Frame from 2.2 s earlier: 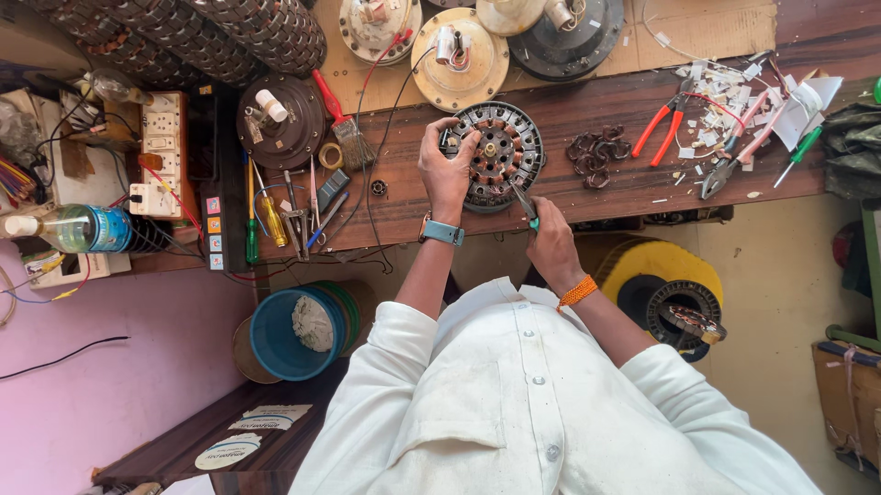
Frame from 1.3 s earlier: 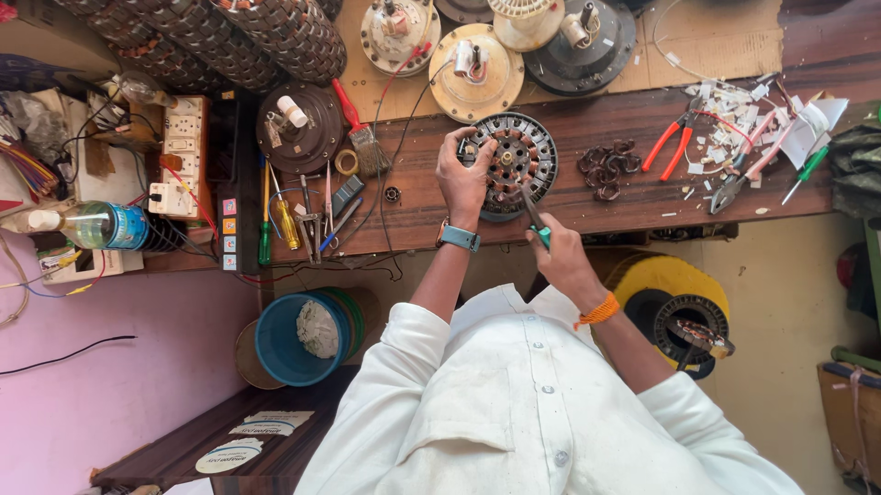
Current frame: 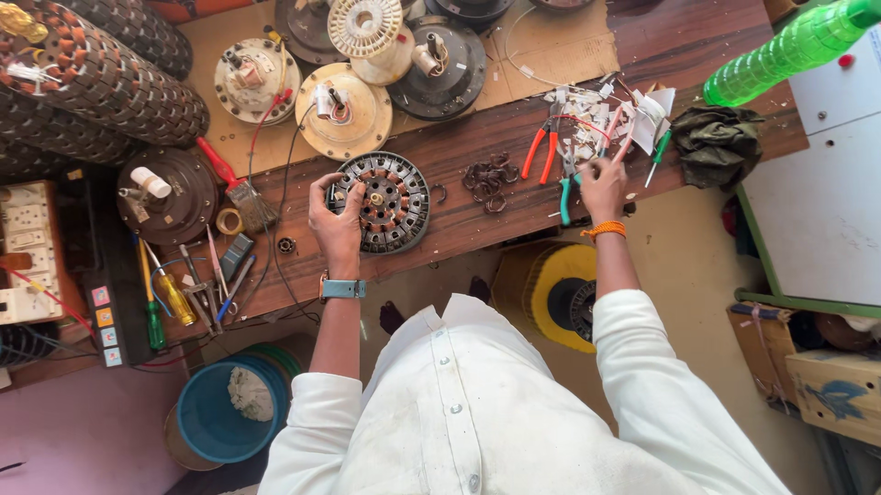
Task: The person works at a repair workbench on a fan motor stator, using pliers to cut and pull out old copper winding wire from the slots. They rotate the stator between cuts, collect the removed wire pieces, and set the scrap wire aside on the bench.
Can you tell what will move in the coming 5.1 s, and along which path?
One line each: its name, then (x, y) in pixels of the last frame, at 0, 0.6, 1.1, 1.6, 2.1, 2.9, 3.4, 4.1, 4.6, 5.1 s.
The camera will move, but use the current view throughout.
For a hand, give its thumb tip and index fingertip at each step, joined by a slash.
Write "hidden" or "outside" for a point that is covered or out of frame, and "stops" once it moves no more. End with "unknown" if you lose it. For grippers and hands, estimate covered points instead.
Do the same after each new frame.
fan motor stator with copper windings: (379, 201) (385, 197) (374, 193) (374, 193) (383, 189) (381, 196) (373, 198) (373, 198) (393, 181) (376, 189)
red-handled cutting pliers: (545, 142) (540, 133) (508, 205) (448, 229) (415, 252) (412, 256) (419, 263) (436, 248) (482, 242) (442, 247)
teal-handled pliers: (569, 186) (579, 167) stops
left hand: (362, 184)/(340, 179) (367, 177)/(348, 159) (417, 214)/(431, 203) (426, 238)/(436, 269) (332, 130)/(331, 139) (365, 149)/(348, 122) (407, 309)/(408, 311) (358, 261)/(363, 253) (363, 185)/(334, 161) (422, 247)/(449, 250)
right hand: (588, 143)/(588, 147) (538, 118)/(551, 88) (523, 183)/(509, 192) (470, 234)/(460, 210) (441, 255)/(433, 236) (434, 250)/(420, 238) (427, 265)/(413, 259) (422, 273)/(429, 275) (491, 253)/(489, 233) (451, 238)/(442, 212)

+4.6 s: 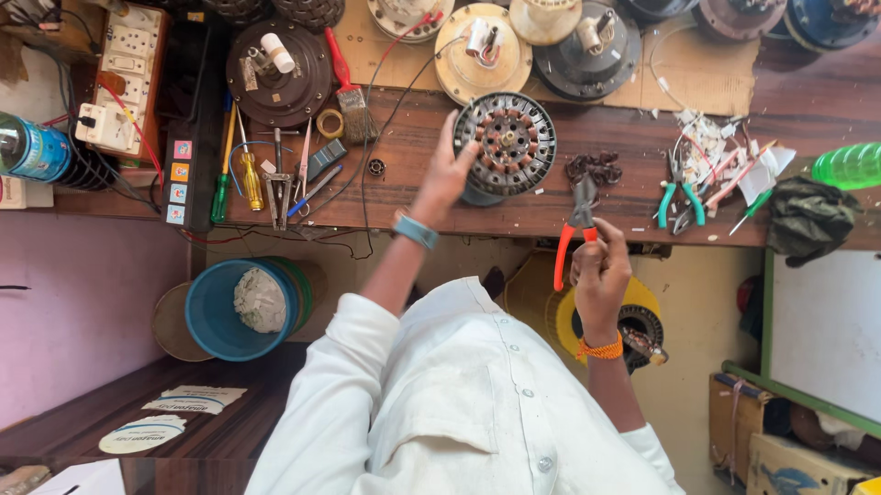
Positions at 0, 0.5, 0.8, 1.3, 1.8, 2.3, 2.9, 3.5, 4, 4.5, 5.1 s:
red-handled cutting pliers: (578, 231) (547, 221) (524, 213) (502, 207) (500, 206) (499, 212) (513, 213) (528, 209) (587, 217) (542, 201) (504, 201)
left hand: (476, 136)/(453, 102) (529, 214)/(548, 226) (507, 194)/(519, 226) (469, 99)/(456, 88) (479, 102)/(466, 65) (443, 150)/(434, 134) (502, 251)/(487, 258) (466, 139)/(454, 119) (504, 155)/(499, 138) (513, 196)/(506, 233) (497, 79)/(513, 80)
right hand: (587, 244)/(587, 225) (563, 215)/(562, 187) (548, 218)/(541, 191) (532, 210)/(525, 193) (530, 210)/(518, 195) (538, 216)/(519, 199) (521, 211)/(490, 229) (523, 217)/(525, 216) (591, 225)/(582, 211) (564, 206)/(560, 185) (537, 201)/(535, 183)

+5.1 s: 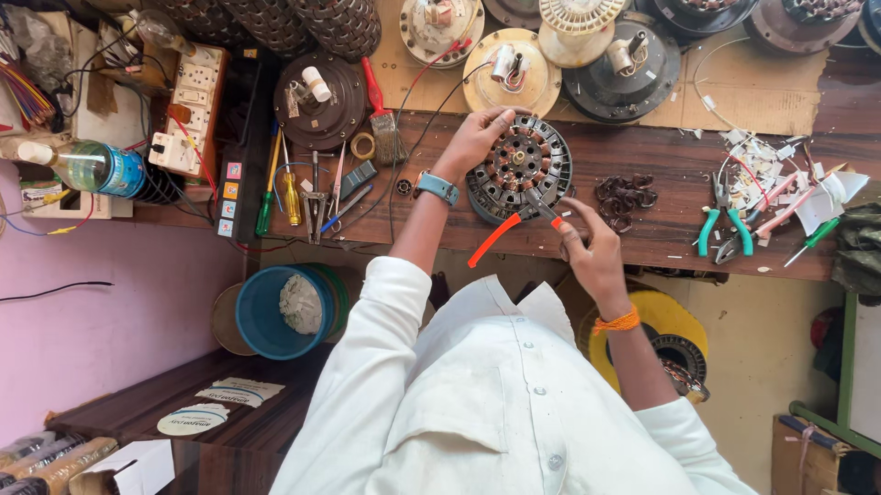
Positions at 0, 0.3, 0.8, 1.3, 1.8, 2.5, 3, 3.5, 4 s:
red-handled cutting pliers: (530, 223) (525, 222) (516, 234) (532, 238) (523, 245) (550, 242) (609, 259) (619, 236) (564, 217)
left hand: (524, 104)/(542, 104) (525, 106)/(541, 104) (476, 133)/(472, 123) (517, 283)/(501, 296) (460, 260)/(455, 265) (495, 197)/(492, 177) (529, 212)/(536, 128) (573, 239)/(571, 218) (531, 211)/(538, 247)
right hand: (563, 225)/(563, 206) (555, 225)/(556, 209) (544, 232)/(530, 212) (545, 231)/(515, 239) (522, 240)/(506, 259) (544, 242)/(544, 242) (605, 254)/(594, 246) (635, 242)/(628, 225) (599, 219)/(596, 199)

